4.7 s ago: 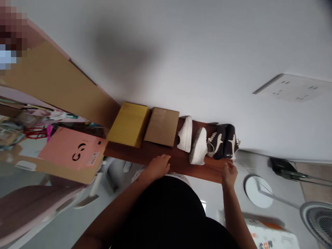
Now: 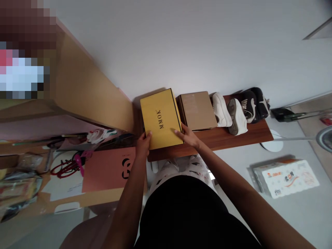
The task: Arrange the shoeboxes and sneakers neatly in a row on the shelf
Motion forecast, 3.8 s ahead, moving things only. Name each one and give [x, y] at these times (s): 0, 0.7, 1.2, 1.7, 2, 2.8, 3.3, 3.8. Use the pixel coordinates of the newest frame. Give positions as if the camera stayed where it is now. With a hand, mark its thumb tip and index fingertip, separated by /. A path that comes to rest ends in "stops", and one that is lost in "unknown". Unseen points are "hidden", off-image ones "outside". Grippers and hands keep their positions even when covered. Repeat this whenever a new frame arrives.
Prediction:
left hand: [151, 132]/[150, 131] [153, 130]/[149, 127] [154, 124]/[146, 121] unknown
right hand: [175, 131]/[174, 124] [173, 130]/[172, 126] [180, 127]/[182, 122] [211, 114]/[213, 110] [206, 115]/[207, 112] [209, 116]/[206, 114] [205, 122]/[202, 116] [214, 119]/[212, 112]

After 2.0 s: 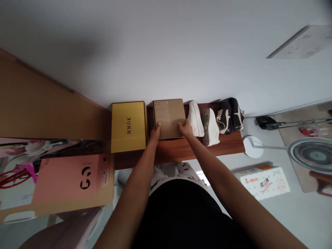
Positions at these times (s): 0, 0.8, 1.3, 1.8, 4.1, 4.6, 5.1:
left hand: [159, 123]/[159, 125] [157, 135]/[157, 130] [165, 135]/[158, 127] unknown
right hand: [180, 124]/[182, 121] [178, 128]/[180, 124] [169, 135]/[172, 126] [179, 133]/[182, 123] [179, 128]/[179, 125] [213, 140]/[217, 138] unknown

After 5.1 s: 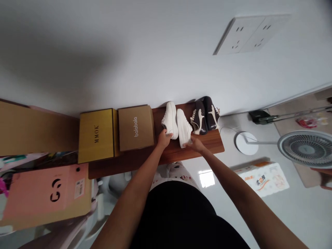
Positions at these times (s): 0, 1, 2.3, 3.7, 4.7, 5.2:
white sneaker: [170, 120] [163, 120] [163, 124] stops
white sneaker: [182, 126] [178, 119] [177, 123] stops
left hand: [171, 135]/[169, 134] [170, 135]/[171, 134] [199, 135]/[195, 132] [202, 129]/[201, 130] [86, 159]/[88, 158] [110, 164]/[115, 160]

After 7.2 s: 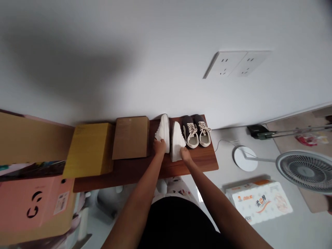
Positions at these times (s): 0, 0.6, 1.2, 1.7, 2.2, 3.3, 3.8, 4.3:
yellow shoebox: [89, 149] [89, 149] [89, 149] [89, 149] [89, 149] [89, 152] [82, 154] [75, 157]
black sneaker with white stripe: [190, 131] [190, 131] [188, 127] [192, 128] [197, 130] stops
black sneaker with white stripe: [202, 130] [202, 130] hidden hidden [210, 138] stops
left hand: [161, 141]/[157, 140] [162, 148]/[156, 140] [200, 136]/[198, 134] unknown
right hand: [181, 149]/[180, 150] [189, 154]/[187, 152] unknown

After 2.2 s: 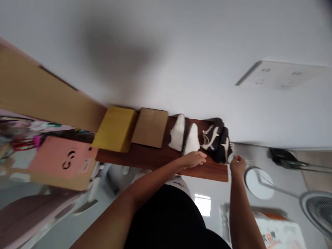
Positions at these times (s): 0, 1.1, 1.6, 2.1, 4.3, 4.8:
yellow shoebox: [115, 129] [114, 130] [110, 131] [106, 132] [108, 129] [113, 129]
left hand: [196, 161]/[200, 160] [102, 133]/[105, 129] unknown
right hand: [234, 156]/[233, 156] [118, 141]/[130, 136] unknown

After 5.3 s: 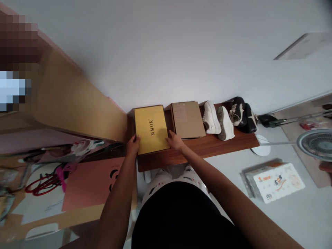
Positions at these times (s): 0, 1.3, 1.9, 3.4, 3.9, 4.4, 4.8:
brown cardboard shoebox: [187, 120] [190, 118] [185, 122] [189, 121] [185, 122] stops
left hand: [139, 137]/[137, 134] [177, 122]/[176, 123] [188, 129]/[179, 124] [181, 128]/[176, 127] [179, 127]/[172, 126] [176, 128]/[170, 127] [192, 125]/[186, 121]
right hand: [165, 138]/[167, 131] [200, 120]/[199, 122] [199, 124]/[190, 125] [212, 122]/[207, 120] [202, 122]/[197, 124] unknown

